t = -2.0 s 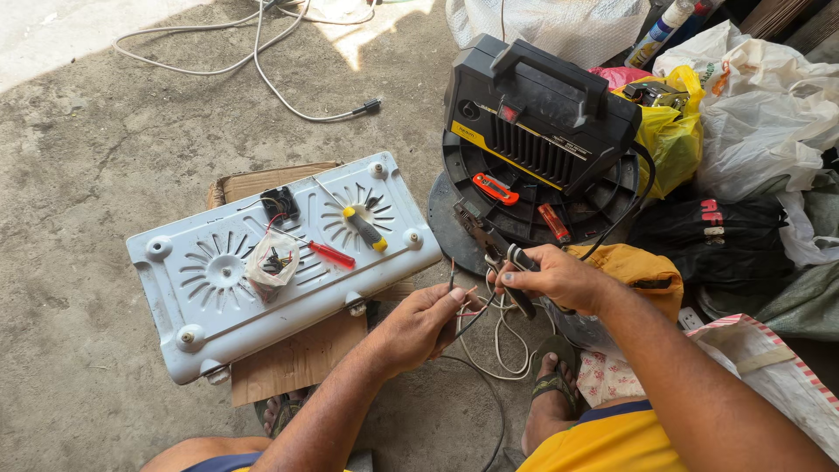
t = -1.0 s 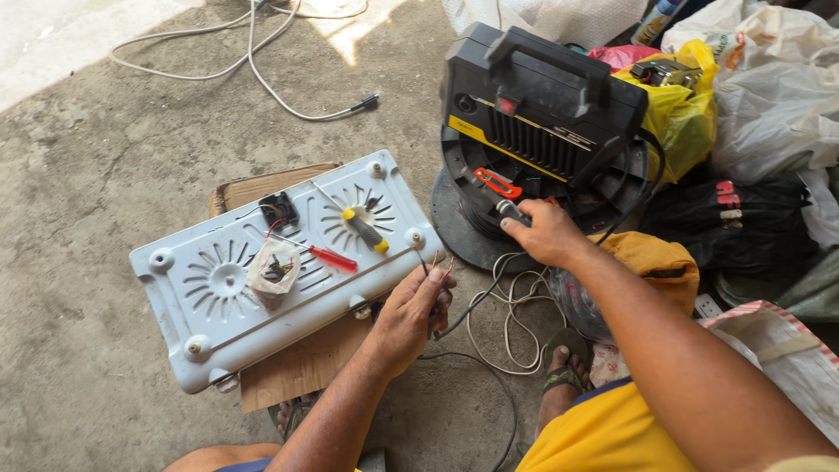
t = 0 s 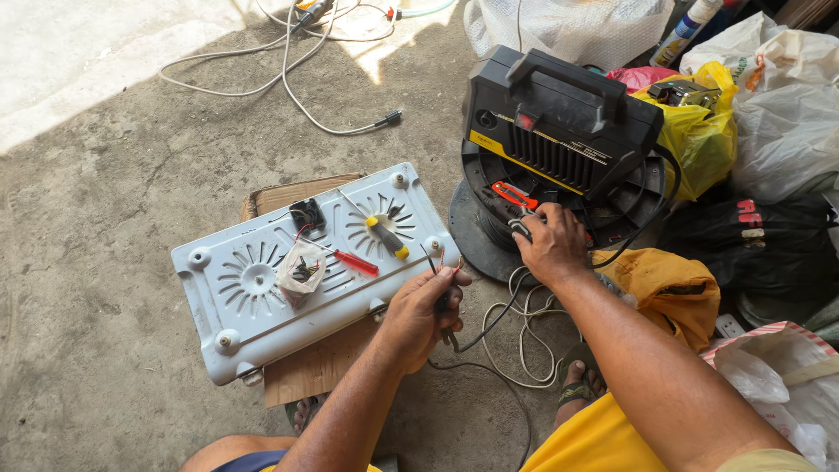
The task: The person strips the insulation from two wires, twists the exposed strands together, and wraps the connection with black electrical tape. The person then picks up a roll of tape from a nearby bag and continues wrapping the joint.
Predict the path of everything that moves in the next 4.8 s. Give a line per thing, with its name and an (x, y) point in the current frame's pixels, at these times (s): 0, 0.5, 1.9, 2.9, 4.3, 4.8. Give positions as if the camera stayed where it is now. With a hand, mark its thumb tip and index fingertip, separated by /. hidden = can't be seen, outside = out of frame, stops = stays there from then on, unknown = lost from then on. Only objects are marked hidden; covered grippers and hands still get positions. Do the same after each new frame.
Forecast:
metal pliers with black and grey handles: (516, 223) (517, 226) (535, 227) stops
dark grey cord with stripped ends: (493, 371) (487, 375) (464, 371) (474, 337) (492, 365) (485, 363)
black power cord with stripped ends: (506, 307) (499, 314) (513, 327) (529, 302) (518, 286) (509, 293)
left hand: (447, 270)/(464, 282) (451, 273)/(466, 286) (425, 234)/(430, 240) (406, 214)/(409, 218) (450, 274)/(472, 254) (456, 270)/(463, 257)
right hand: (515, 238)/(526, 223) (515, 245)/(533, 216) (494, 279)/(485, 282) (505, 246)/(503, 250) (504, 240)/(500, 224) (484, 263)/(482, 247)

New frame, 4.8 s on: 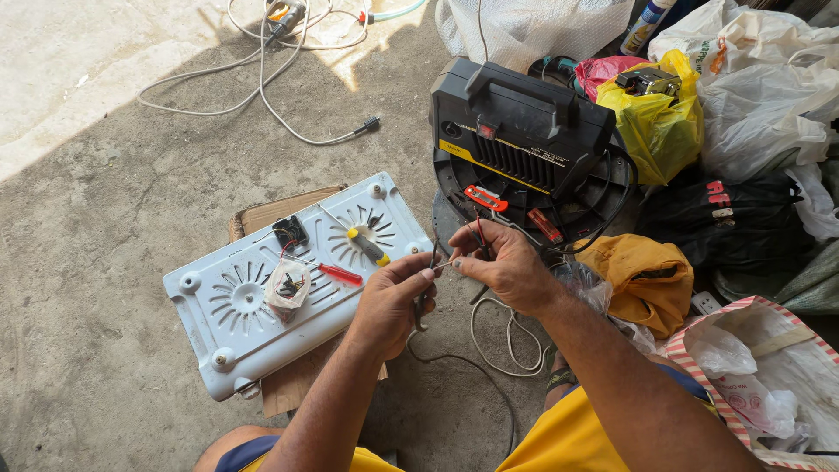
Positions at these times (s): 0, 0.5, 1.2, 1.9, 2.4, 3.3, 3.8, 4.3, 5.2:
black power cord with stripped ends: (482, 291) (494, 292) (492, 291) (499, 301) (503, 304) (500, 305) (486, 279) (485, 268) (479, 276)
left hand: (431, 272)/(439, 258) (444, 283)/(447, 270) (435, 270)/(454, 268) (437, 272)/(441, 271) (444, 278)/(443, 260) (450, 276)/(455, 275) (441, 267)/(448, 269) stops
right hand: (456, 264)/(454, 249) (460, 247)/(456, 244) (460, 245)/(460, 252) (476, 249)/(453, 253) (464, 271)/(464, 266) (457, 270)/(456, 268) (461, 271)/(454, 261) (460, 267)/(451, 255) (464, 269)/(455, 267)

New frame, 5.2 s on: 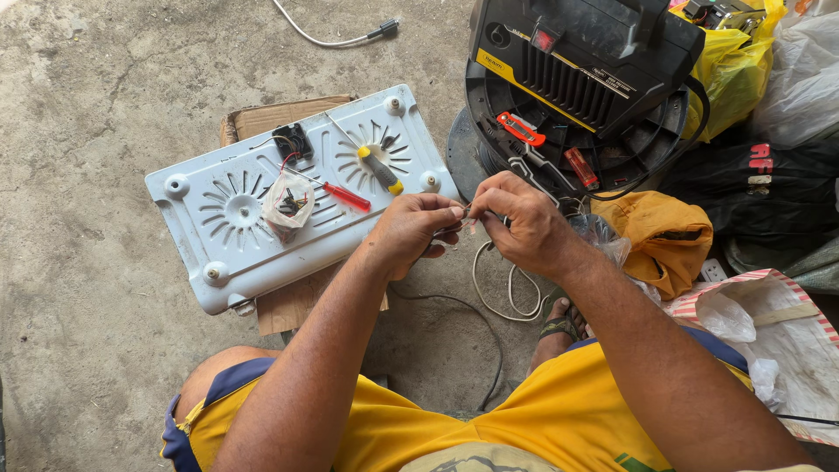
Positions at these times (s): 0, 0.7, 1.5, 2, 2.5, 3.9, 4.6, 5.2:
dark grey cord with stripped ends: (467, 304) (474, 305) (484, 307) (479, 311) (484, 309) (482, 308) (484, 306) (485, 302)
black power cord with stripped ends: (503, 226) (495, 248) (510, 257) (507, 227) (523, 266) (518, 223) (511, 243) (498, 234)
left hand: (460, 210)/(464, 215) (463, 214)/(470, 218) (469, 219)/(467, 222) (463, 219)/(461, 228) (467, 229)/(466, 228) (468, 231)/(482, 229) (477, 255)/(466, 260) (464, 244)/(455, 241)
right hand: (487, 216)/(479, 213) (483, 210)/(478, 210) (481, 211)/(477, 211) (479, 222)/(476, 213) (483, 225)/(474, 222) (488, 234)/(491, 229) (486, 254)/(485, 250) (478, 245)/(479, 239)

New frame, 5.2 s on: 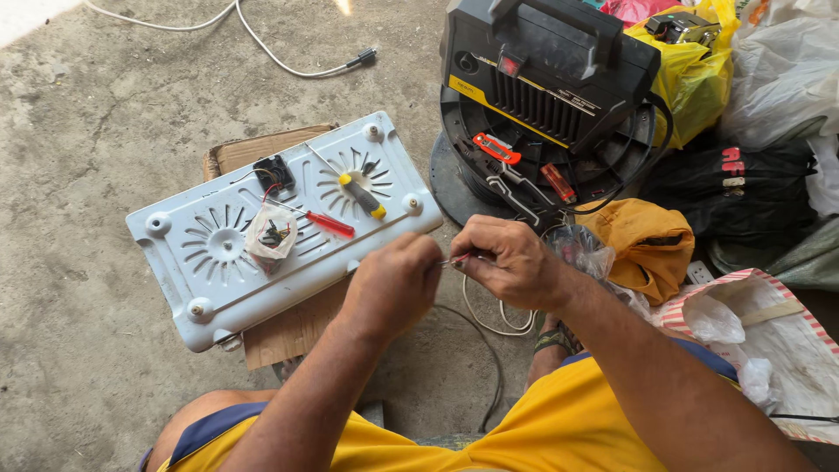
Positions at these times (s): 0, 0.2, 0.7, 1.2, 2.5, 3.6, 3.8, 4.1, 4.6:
black power cord with stripped ends: (480, 256) (485, 265) (488, 269) (488, 258) (490, 267) (498, 306) (490, 259) (487, 263) (488, 299)
left hand: (447, 267)/(439, 264) (450, 288)/(447, 291) (448, 271)/(448, 273) (444, 263)/(445, 270) (452, 280)/(450, 283) (441, 266)/(444, 265) (440, 261)/(450, 276) (449, 270)/(453, 279) (451, 270)/(447, 270)
right hand: (462, 268)/(461, 262) (463, 272)/(462, 265) (465, 275)/(462, 266) (458, 261)/(455, 250) (468, 282)/(468, 275) (461, 260)/(457, 261) (472, 272)/(459, 251) (470, 279)/(463, 271) (463, 262)/(465, 279)

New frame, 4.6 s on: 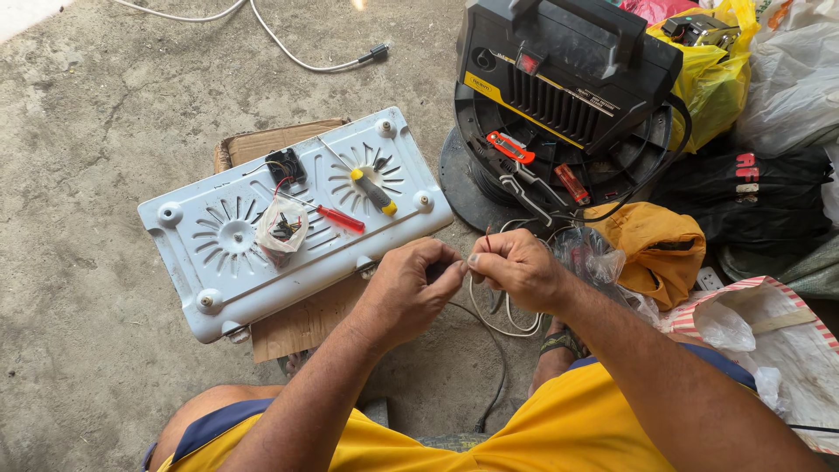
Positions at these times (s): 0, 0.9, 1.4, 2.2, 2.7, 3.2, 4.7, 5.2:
orange-red lighter: (572, 182) (572, 182) (572, 182) (572, 182) (572, 182) (572, 182) hidden (601, 157)
black power cord with stripped ends: (497, 299) (510, 251) (510, 249) (506, 249) (507, 250) (513, 272) (477, 265) (479, 267)
left hand: (462, 268)/(457, 269) (458, 264)/(456, 269) (464, 269)/(460, 277) (461, 267)/(463, 277) (460, 266)/(461, 275) (444, 264)/(438, 243) (426, 247)/(429, 256) (418, 238)/(430, 247)
right hand: (472, 261)/(474, 278) (493, 269)/(480, 256) (493, 266)/(488, 259) (492, 269)/(482, 255) (486, 266)/(481, 259) (489, 245)/(476, 236) (547, 191)/(552, 179) (593, 166)/(606, 165)

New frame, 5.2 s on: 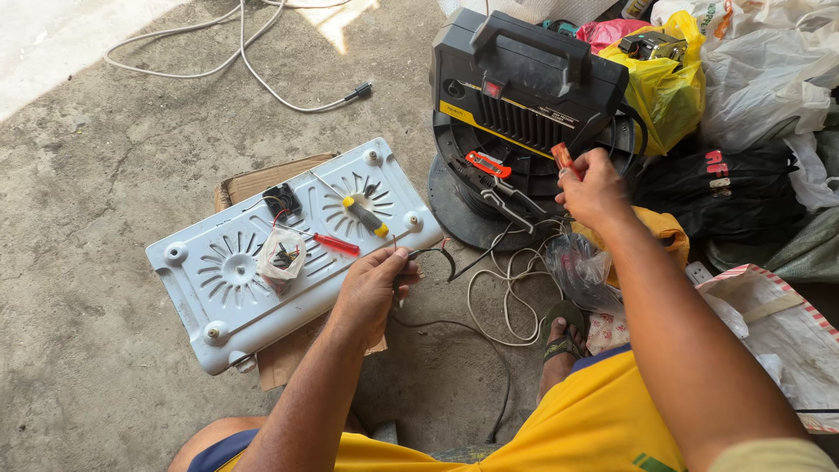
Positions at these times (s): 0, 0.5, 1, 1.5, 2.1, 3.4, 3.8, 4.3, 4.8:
orange-red lighter: (564, 160) (469, 302) (473, 285) (461, 264) (455, 248) (460, 247) (474, 255) stops
dark grey cord with stripped ends: (469, 329) (436, 325) (450, 315) (450, 311) (454, 312) (459, 313) (464, 316) stops
black power cord with stripped ends: (461, 271) (477, 264) (490, 254) (466, 242) (493, 240) (471, 235) (479, 235) (486, 231) (487, 231)
left hand: (402, 249)/(414, 257) (419, 254)/(429, 249) (424, 258)/(433, 252) (421, 245)/(430, 241) (418, 237)/(425, 233) (417, 241)/(419, 240) (412, 240)/(414, 239) (421, 243)/(423, 248) (424, 247)/(428, 252)
right hand: (562, 170)/(574, 168) (458, 308)/(444, 298) (455, 270)/(444, 275) (459, 247)/(434, 258) (437, 256)/(425, 246) (442, 249)/(426, 244) (435, 275)/(439, 234) (445, 256)/(453, 220) (450, 254)/(446, 230)

